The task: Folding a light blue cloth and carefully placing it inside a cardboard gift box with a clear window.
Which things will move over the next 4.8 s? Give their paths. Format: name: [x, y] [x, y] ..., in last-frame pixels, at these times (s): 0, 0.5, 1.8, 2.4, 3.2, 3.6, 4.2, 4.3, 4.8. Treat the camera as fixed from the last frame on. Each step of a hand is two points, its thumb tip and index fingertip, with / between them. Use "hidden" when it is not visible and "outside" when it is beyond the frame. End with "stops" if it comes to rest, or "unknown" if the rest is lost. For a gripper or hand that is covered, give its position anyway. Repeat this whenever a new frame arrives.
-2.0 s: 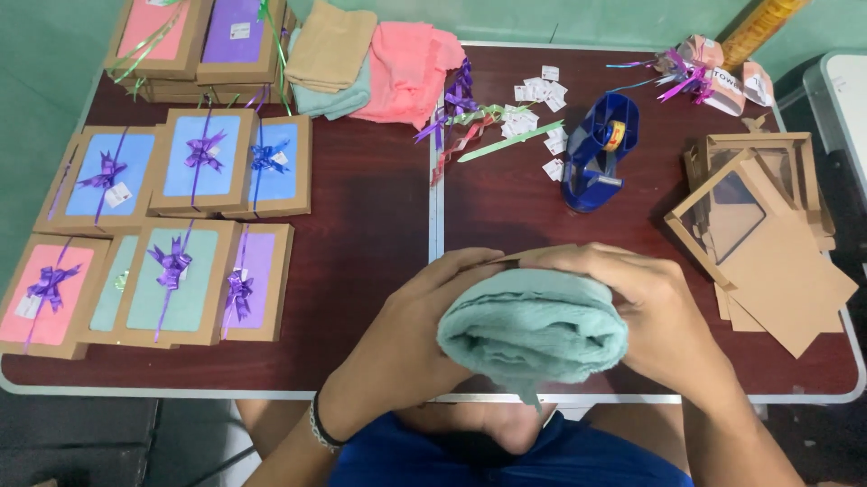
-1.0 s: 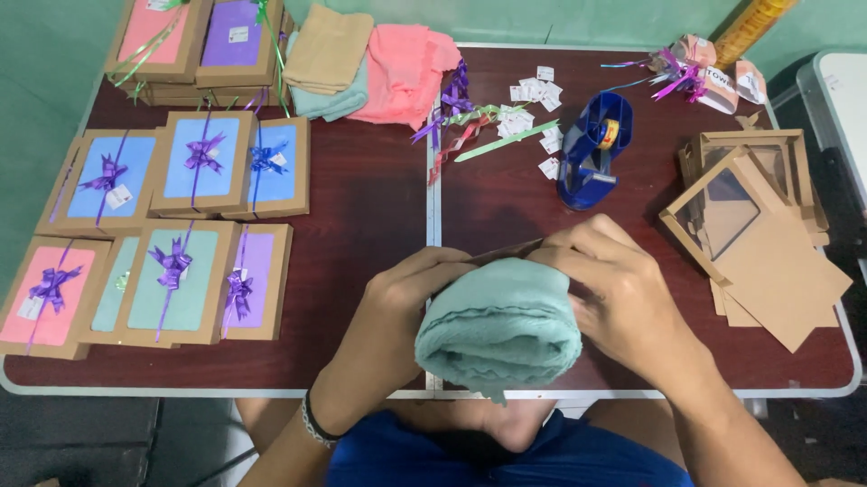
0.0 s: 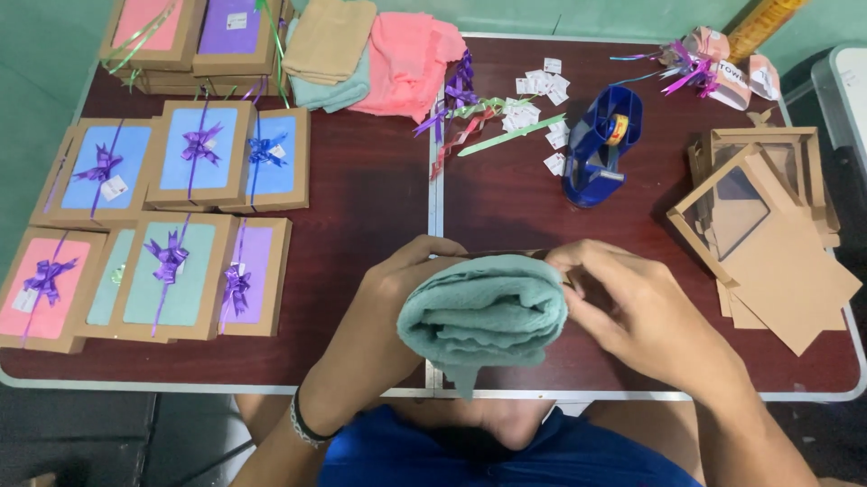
light blue-green cloth: [481, 314] [494, 300] [524, 268] [504, 285] [499, 277] [513, 285] stops
cardboard gift box with clear window: [501, 257] hidden hidden [495, 280] [505, 278] [523, 279] stops
left hand: [451, 287]/[480, 279] [460, 297]/[482, 279] [478, 301]/[486, 258] [485, 303]/[497, 245] [503, 293]/[512, 254] [487, 281]/[499, 269] [512, 326]/[478, 299] [510, 324]/[465, 297] [506, 311]/[471, 297]
right hand: [553, 295]/[553, 276] [541, 292]/[543, 277] [542, 284]/[544, 262] [532, 309]/[516, 273] [535, 302]/[518, 277] [522, 326]/[524, 294] [543, 325]/[553, 295] [542, 326]/[560, 298] [538, 324]/[552, 292]

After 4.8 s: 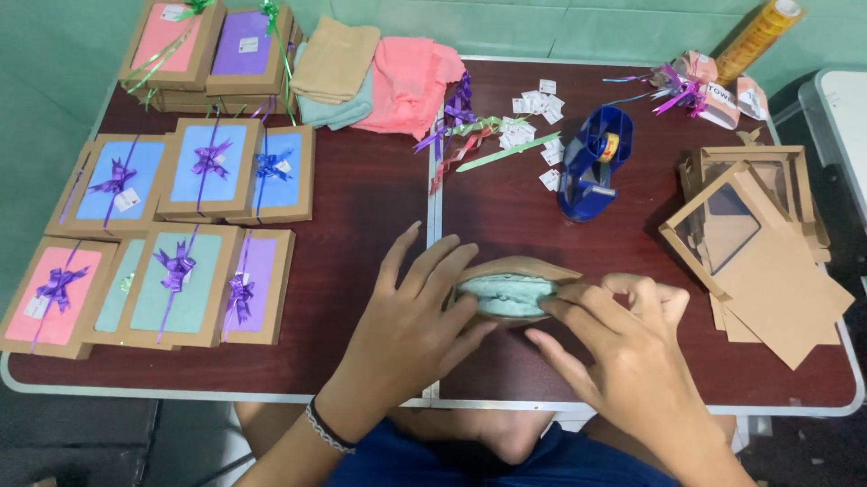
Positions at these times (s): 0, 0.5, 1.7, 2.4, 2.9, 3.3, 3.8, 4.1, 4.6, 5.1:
light blue-green cloth: [505, 295] [524, 308] [389, 157] [412, 161] [418, 163] [436, 177] [435, 182] [416, 174] [416, 175] [409, 171]
cardboard gift box with clear window: [513, 291] [514, 307] [400, 167] [421, 168] [428, 173] [442, 190] [439, 196] [425, 190] [423, 190] [416, 184]
small white tag: hidden hidden hidden [519, 130] [491, 197] [466, 256] [455, 278] [481, 241] [476, 240] [470, 239]
left hand: [501, 319]/[467, 305] [482, 338]/[486, 347] [390, 159]/[401, 152] [434, 181]/[413, 150] [423, 177]/[419, 156] [394, 172]/[416, 160] [389, 172]/[430, 159] [379, 167]/[429, 152] [390, 176]/[428, 163] [355, 160]/[408, 145]
right hand: [533, 333]/[546, 302] [556, 345]/[567, 284] [504, 145]/[516, 130] [514, 136]/[529, 115] [515, 158]/[521, 153] [471, 250]/[472, 232] [463, 271]/[455, 251] [481, 240]/[485, 219] [467, 254]/[462, 234] [473, 243]/[485, 226]

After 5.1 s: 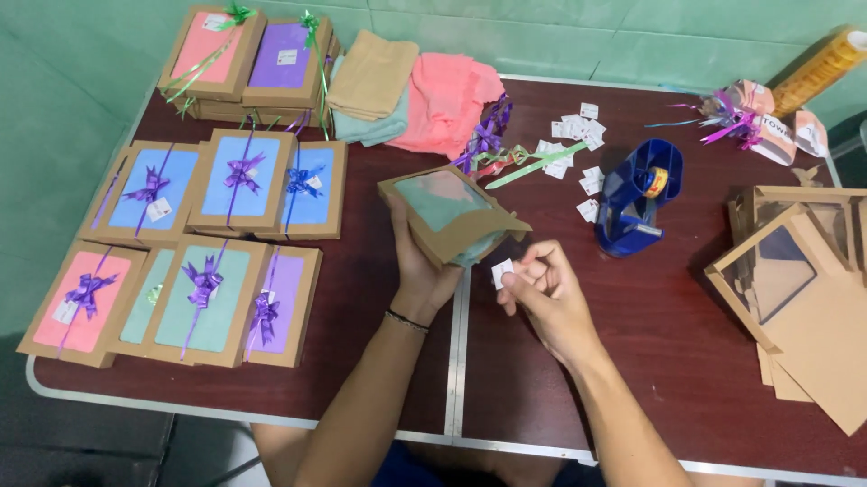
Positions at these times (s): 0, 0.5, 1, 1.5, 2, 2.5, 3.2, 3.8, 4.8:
light blue-green cloth: [444, 203] [450, 202] [470, 210] [464, 209] [485, 220] [459, 206] [481, 216] [457, 206] [460, 210]
cardboard gift box with clear window: [451, 216] [457, 217] [479, 229] [472, 226] [488, 240] [463, 224] [485, 235] [463, 222] [467, 226]
small white tag: [503, 273] [504, 259] [498, 234] [491, 225] [484, 220] [453, 205] [479, 215] [449, 199] [451, 202]
left hand: [390, 191]/[444, 175] [398, 193]/[455, 178] [440, 211]/[476, 192] [427, 203]/[475, 186] [464, 216]/[503, 201] [419, 197]/[475, 181] [450, 215]/[490, 207] [416, 195]/[464, 181] [413, 192]/[458, 180]
right hand: [506, 279]/[518, 261] [511, 292]/[509, 251] [501, 290]/[496, 279] [497, 286]/[496, 272] [487, 296]/[500, 264] [489, 291]/[484, 275] [487, 291]/[471, 267] [499, 286]/[487, 263] [505, 280]/[490, 268]

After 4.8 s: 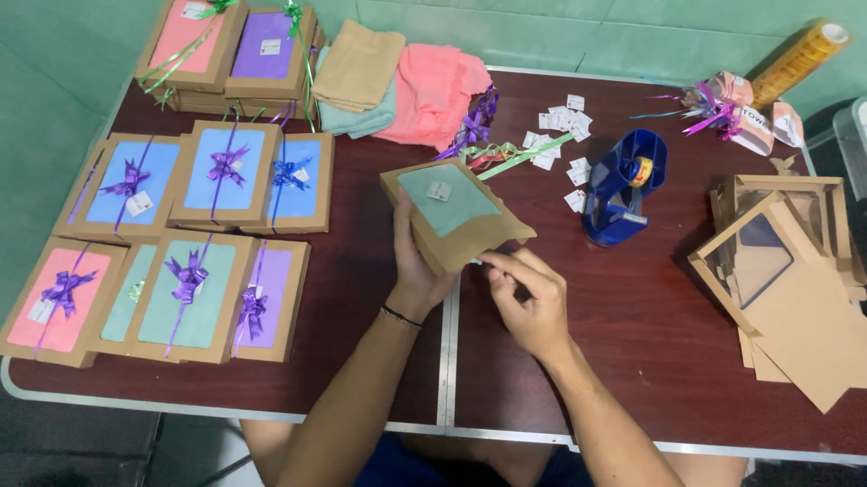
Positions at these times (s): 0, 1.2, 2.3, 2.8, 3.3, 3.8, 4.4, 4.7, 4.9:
light blue-green cloth: [448, 199] [453, 198] [490, 202] [529, 224] [530, 227] [532, 230] [530, 186] [534, 162] [529, 165]
cardboard gift box with clear window: [455, 215] [459, 214] [497, 217] [530, 241] [524, 251] [521, 257] [517, 223] [517, 211] [515, 206]
small white tag: [439, 191] [443, 190] [481, 190] hidden hidden hidden hidden hidden hidden
left hand: [401, 180]/[446, 169] [406, 178]/[451, 172] [435, 192]/[450, 181] [485, 240]/[479, 204] [490, 240]/[487, 215] [493, 238]/[489, 225] [502, 190]/[502, 146] [507, 166]/[524, 145] [505, 172]/[520, 148]
right hand: [493, 268]/[479, 257] [504, 265]/[486, 256] [519, 249]/[539, 227] [558, 241]/[621, 216] [557, 245]/[585, 228] [583, 238]/[584, 234] [575, 192]/[579, 158] [572, 167]/[561, 152] [564, 167]/[556, 159]

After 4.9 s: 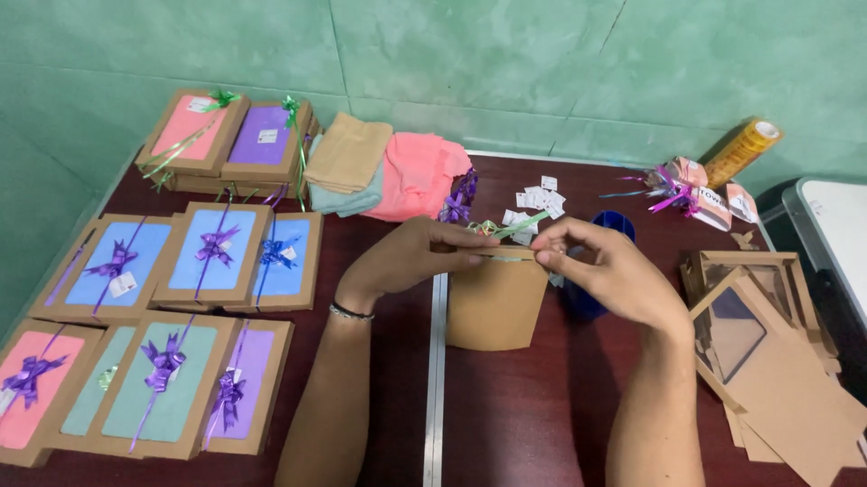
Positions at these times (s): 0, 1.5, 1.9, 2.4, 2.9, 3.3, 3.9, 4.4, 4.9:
cardboard gift box with clear window: [496, 296] [500, 303] [500, 304] [502, 307] [505, 314] [503, 314] [503, 289] [486, 263] [483, 261]
left hand: [486, 266]/[499, 243] [508, 285]/[522, 257] [504, 282]/[521, 255] [508, 293]/[531, 268] [511, 303]/[535, 279] [511, 298]/[536, 274] [520, 268]/[537, 246] [491, 248]/[507, 228] [480, 249]/[489, 221]
right hand: [541, 261]/[533, 252] [540, 273]/[537, 265] [537, 272]/[534, 263] [550, 287]/[545, 281] [563, 305]/[545, 294] [561, 304]/[544, 294] [530, 273]/[522, 254] [519, 255]/[517, 243] [517, 248]/[513, 235]

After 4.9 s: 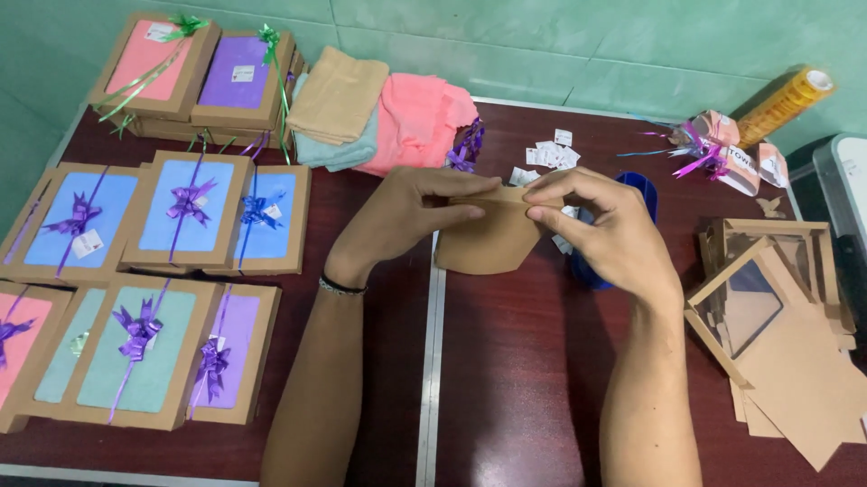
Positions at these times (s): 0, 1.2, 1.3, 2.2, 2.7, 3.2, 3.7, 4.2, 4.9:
light blue-green cloth: hidden hidden hidden hidden hidden [544, 146] [553, 188] [560, 189] [559, 194]
cardboard gift box with clear window: [490, 230] [498, 221] [502, 222] [550, 164] [566, 181] [546, 146] [559, 181] stops
small white tag: hidden hidden hidden hidden hidden [527, 154] [537, 197] [544, 198] [541, 204]
left hand: [488, 216]/[499, 183] [498, 211]/[516, 192] [504, 207]/[523, 177] [507, 160]/[481, 143] [529, 213]/[522, 137] [471, 140]/[472, 88] [471, 144]/[496, 145] [466, 143]/[485, 177] [463, 142]/[465, 189]
right hand: [530, 215]/[526, 200] [526, 223]/[522, 179] [532, 213]/[528, 179] [669, 137]/[604, 106] [678, 148]/[597, 156] [636, 210]/[650, 128] [693, 146]/[615, 173] [692, 140]/[639, 137] [695, 143]/[655, 130]

